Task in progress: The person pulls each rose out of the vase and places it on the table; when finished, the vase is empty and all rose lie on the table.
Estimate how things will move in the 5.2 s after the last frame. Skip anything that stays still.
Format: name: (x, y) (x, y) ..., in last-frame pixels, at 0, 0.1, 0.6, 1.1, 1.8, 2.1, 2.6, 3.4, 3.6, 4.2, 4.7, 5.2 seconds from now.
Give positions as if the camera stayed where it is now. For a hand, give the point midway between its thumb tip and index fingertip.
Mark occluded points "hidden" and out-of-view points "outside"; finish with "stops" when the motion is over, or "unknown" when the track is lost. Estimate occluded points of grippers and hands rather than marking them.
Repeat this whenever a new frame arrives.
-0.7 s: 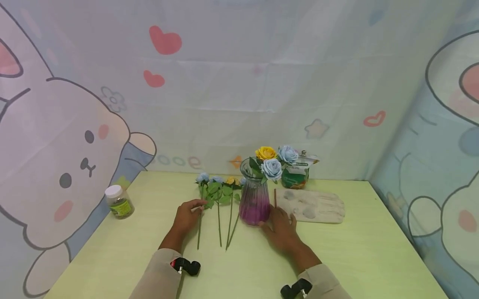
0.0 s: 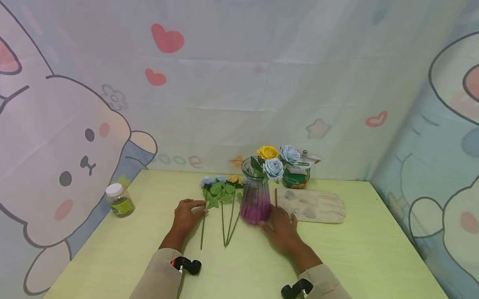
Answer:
light blue rose: (269, 173) (269, 173) (269, 173) (269, 173) (269, 173) (269, 173) (269, 173) (267, 170) (259, 164) (245, 160) (242, 159) (240, 161)
left hand: (207, 203) (207, 203) (207, 203) (207, 198) (224, 181) (237, 175) (252, 171) (250, 166) (244, 159) (239, 156) (241, 164) (248, 167)

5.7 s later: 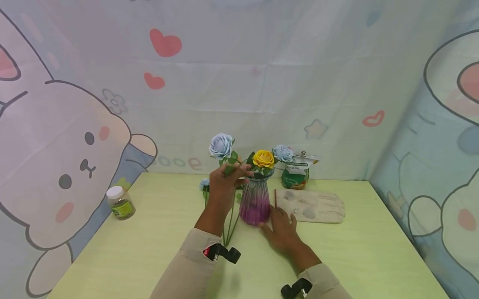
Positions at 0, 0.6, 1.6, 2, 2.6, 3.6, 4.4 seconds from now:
light blue rose: (233, 160) (225, 151) (219, 147) (216, 147) (201, 158) (197, 179) (195, 197)
left hand: (243, 166) (233, 163) (238, 160) (235, 158) (214, 161) (199, 186) (198, 203)

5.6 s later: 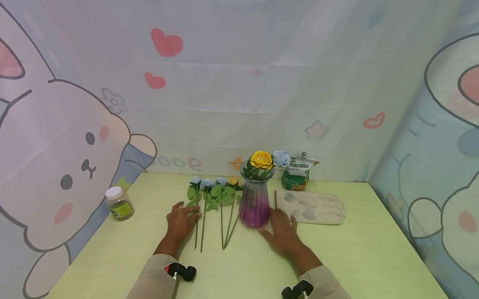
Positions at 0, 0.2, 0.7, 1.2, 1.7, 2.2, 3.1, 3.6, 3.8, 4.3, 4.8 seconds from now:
yellow rose: (260, 165) (260, 165) (260, 165) (260, 165) (260, 165) (260, 165) (235, 160) (236, 159) (238, 158) (226, 159) (220, 151)
left hand: (200, 207) (201, 205) (201, 200) (219, 184) (238, 167) (244, 168) (230, 149) (232, 157) (237, 165) (239, 166) (234, 160)

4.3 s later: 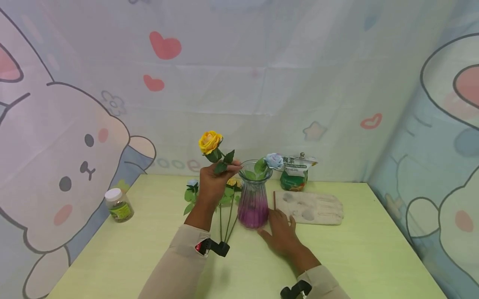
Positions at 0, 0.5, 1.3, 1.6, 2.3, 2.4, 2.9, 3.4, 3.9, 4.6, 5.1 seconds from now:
yellow rose: (224, 160) (218, 152) (194, 160) (193, 165) (189, 145) (187, 143) (191, 162) (198, 175) (187, 195) (183, 203) (186, 204)
left hand: (237, 167) (232, 161) (208, 159) (203, 160) (207, 149) (204, 149) (201, 159) (205, 176) (191, 199) (187, 202) (189, 205)

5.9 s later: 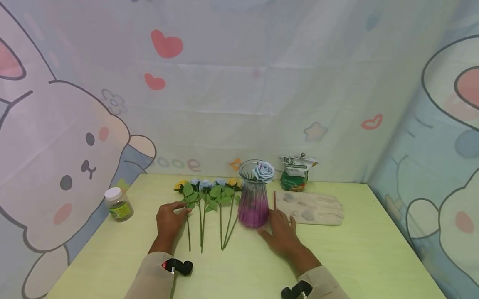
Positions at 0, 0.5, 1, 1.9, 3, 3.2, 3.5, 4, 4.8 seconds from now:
light blue rose: (262, 173) (262, 173) (262, 173) (262, 173) (242, 164) (237, 164) (233, 162) (233, 162) (217, 162)
left hand: (189, 202) (195, 192) (218, 181) (255, 178) (243, 163) (234, 161) (229, 155) (232, 166) (235, 169)

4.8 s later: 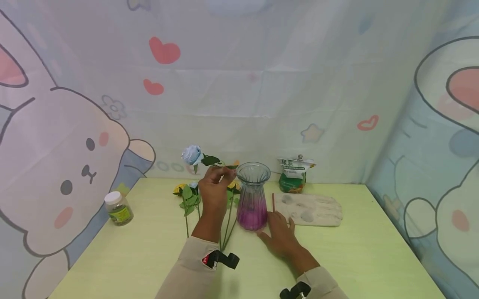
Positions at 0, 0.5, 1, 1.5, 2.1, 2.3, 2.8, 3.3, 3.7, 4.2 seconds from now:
light blue rose: (215, 164) (204, 164) (202, 173) (197, 170) (188, 183) (183, 186) (171, 205) (167, 209) (171, 209) (176, 208)
left hand: (233, 171) (222, 165) (213, 168) (206, 171) (194, 183) (188, 188) (178, 203) (172, 207) (176, 208) (182, 206)

